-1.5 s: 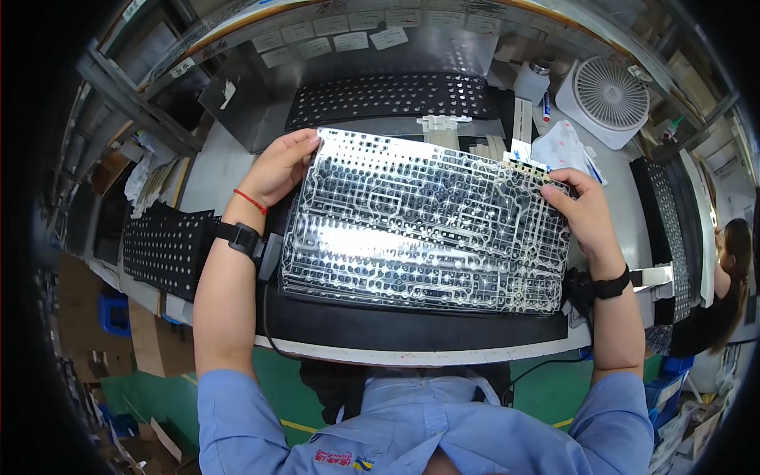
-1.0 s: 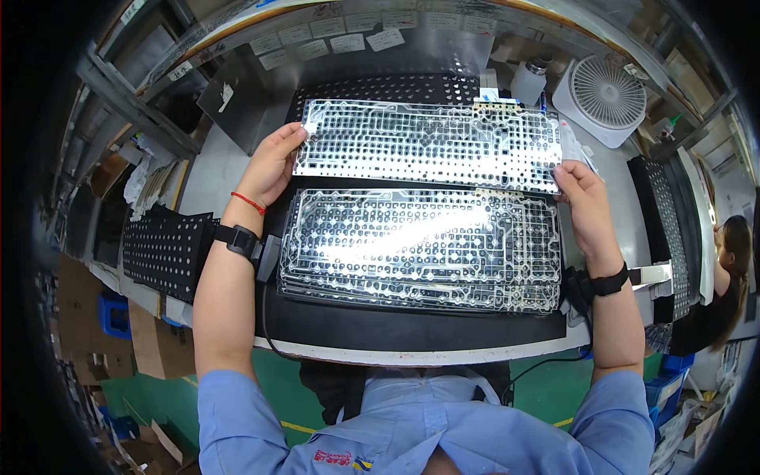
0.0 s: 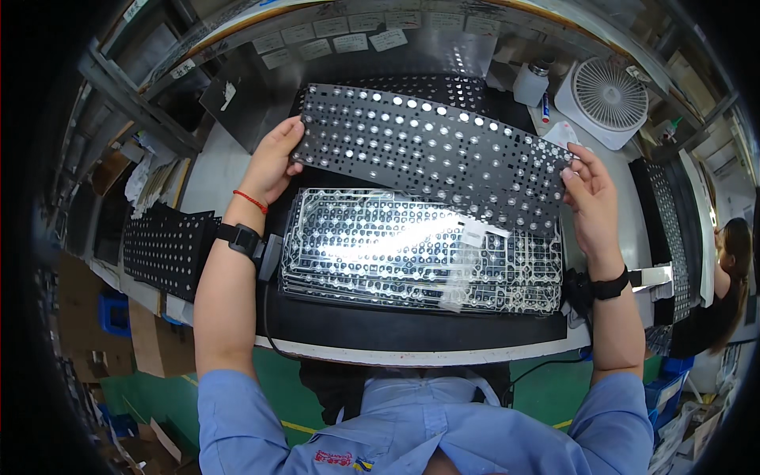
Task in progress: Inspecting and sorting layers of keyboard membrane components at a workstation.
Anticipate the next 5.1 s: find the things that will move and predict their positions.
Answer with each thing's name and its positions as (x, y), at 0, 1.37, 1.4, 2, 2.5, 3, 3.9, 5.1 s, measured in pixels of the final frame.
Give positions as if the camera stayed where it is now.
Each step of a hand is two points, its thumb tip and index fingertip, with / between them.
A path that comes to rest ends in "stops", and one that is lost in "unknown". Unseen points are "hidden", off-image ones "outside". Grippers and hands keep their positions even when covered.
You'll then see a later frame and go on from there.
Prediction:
keyboard membrane sheet with black backing: (432, 154) (392, 93) (392, 93) (392, 93) (392, 93) (392, 93) hidden hidden
keyboard membrane sheet with black backing: (424, 240) (432, 195) (432, 194) (431, 164) (432, 132) (434, 153) (393, 95) (393, 95)
keyboard membrane sheet with black backing: hidden (420, 257) (420, 257) (420, 257) (420, 257) (420, 257) (433, 187) (435, 159)
left hand: (299, 126)/(314, 123) (317, 138)/(332, 132) (317, 137)/(332, 133) (312, 127)/(321, 129) (291, 116)/(304, 119) (303, 127)/(316, 124) (316, 136)/(330, 143) (301, 121)/(314, 122)
right hand: (569, 172)/(568, 148) (553, 176)/(546, 174) (552, 176)/(545, 174) (566, 163)/(556, 162) (580, 161)/(569, 161) (568, 172)/(571, 144) (558, 173)/(552, 176) (577, 166)/(571, 156)

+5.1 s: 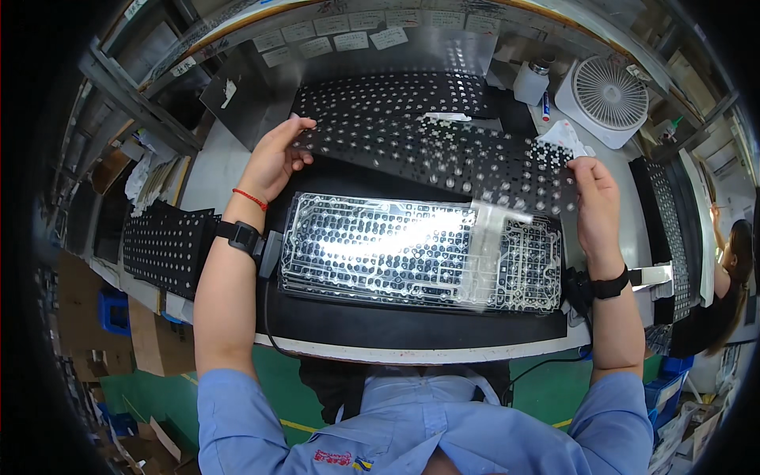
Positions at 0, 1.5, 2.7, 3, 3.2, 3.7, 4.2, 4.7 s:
keyboard membrane sheet with black backing: (435, 157) (396, 87) (396, 87) hidden hidden hidden hidden hidden
keyboard membrane sheet with black backing: (422, 249) (430, 176) (425, 134) (392, 96) stops
keyboard membrane sheet with black backing: hidden (421, 250) (421, 250) (421, 250) (421, 250) (428, 220) (431, 201) (434, 179)
left hand: (300, 120)/(314, 120) (312, 133)/(323, 134) (292, 122)/(303, 118) (284, 123)/(288, 120) (290, 124)/(298, 123) (305, 128)/(324, 130) (312, 132)/(325, 144) (318, 138)/(326, 142)
right hand: (577, 164)/(570, 154) (558, 169)/(552, 169) (569, 167)/(568, 143) (561, 171)/(554, 155) (529, 211)/(527, 188) (534, 199)/(537, 194) (539, 192)/(541, 183) (549, 180)/(549, 172)

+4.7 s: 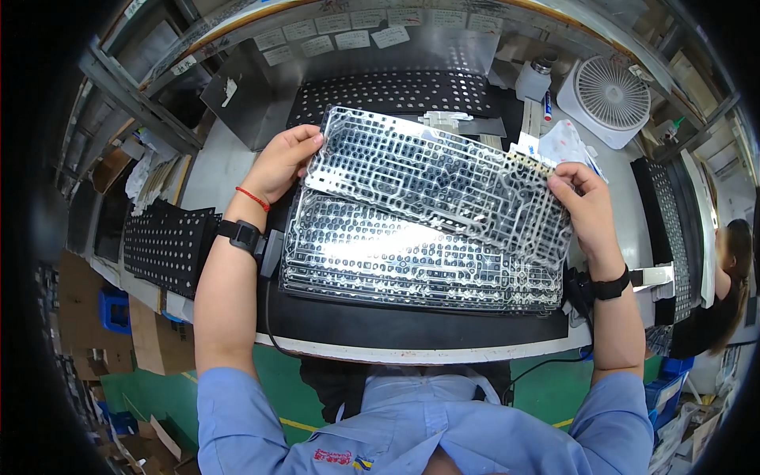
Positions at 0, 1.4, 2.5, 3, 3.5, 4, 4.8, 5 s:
keyboard membrane sheet with black backing: (437, 178) (427, 131) (395, 90) (395, 90) (395, 90) (395, 90) hidden hidden
keyboard membrane sheet with black backing: (422, 249) (422, 249) (422, 249) (432, 209) (439, 176) (436, 138) (434, 161) (440, 152)
left hand: (320, 137)/(328, 141) (297, 121)/(308, 120) (283, 115)/(299, 118) (314, 128)/(330, 129) (319, 130)/(332, 137) (305, 124)/(315, 125) (305, 130)/(316, 121) (312, 129)/(325, 126)
right hand: (552, 180)/(552, 172) (574, 167)/(573, 141) (551, 178)/(544, 172) (548, 186)/(545, 188) (558, 175)/(554, 175) (570, 165)/(560, 168) (569, 169)/(567, 152) (568, 172)/(571, 146)

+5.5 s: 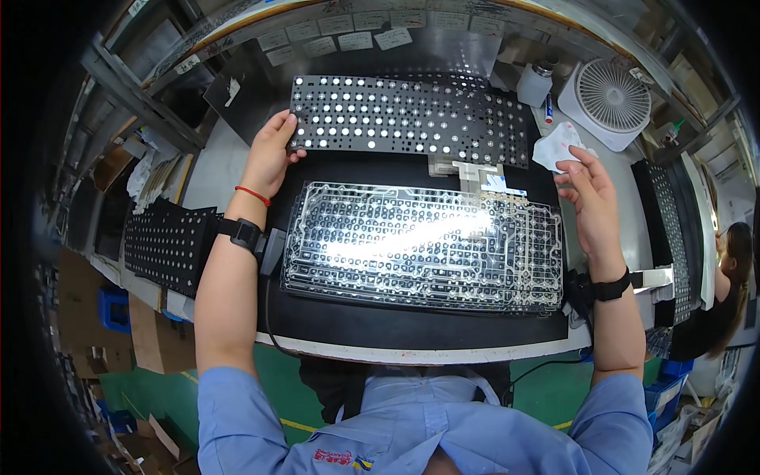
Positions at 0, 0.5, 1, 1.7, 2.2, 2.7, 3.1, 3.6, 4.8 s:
keyboard membrane sheet with black backing: (413, 116) (423, 116) (444, 120) (447, 150) (445, 129) (447, 131) (458, 146) (454, 144) (397, 96)
left hand: (293, 116)/(304, 115) (296, 116)/(306, 114) (301, 117)/(311, 108) (340, 171)/(340, 122) (339, 169)/(347, 132) (336, 163)/(340, 148) (231, 134)/(249, 123) (326, 126)/(337, 119) (288, 116)/(299, 115)
right hand: (574, 169)/(568, 149) (580, 161)/(563, 146) (572, 165)/(562, 147) (569, 170)/(566, 152) (571, 170)/(569, 153) (570, 170)/(567, 152) (563, 170)/(558, 153) (567, 169)/(562, 147) (541, 194)/(539, 182)

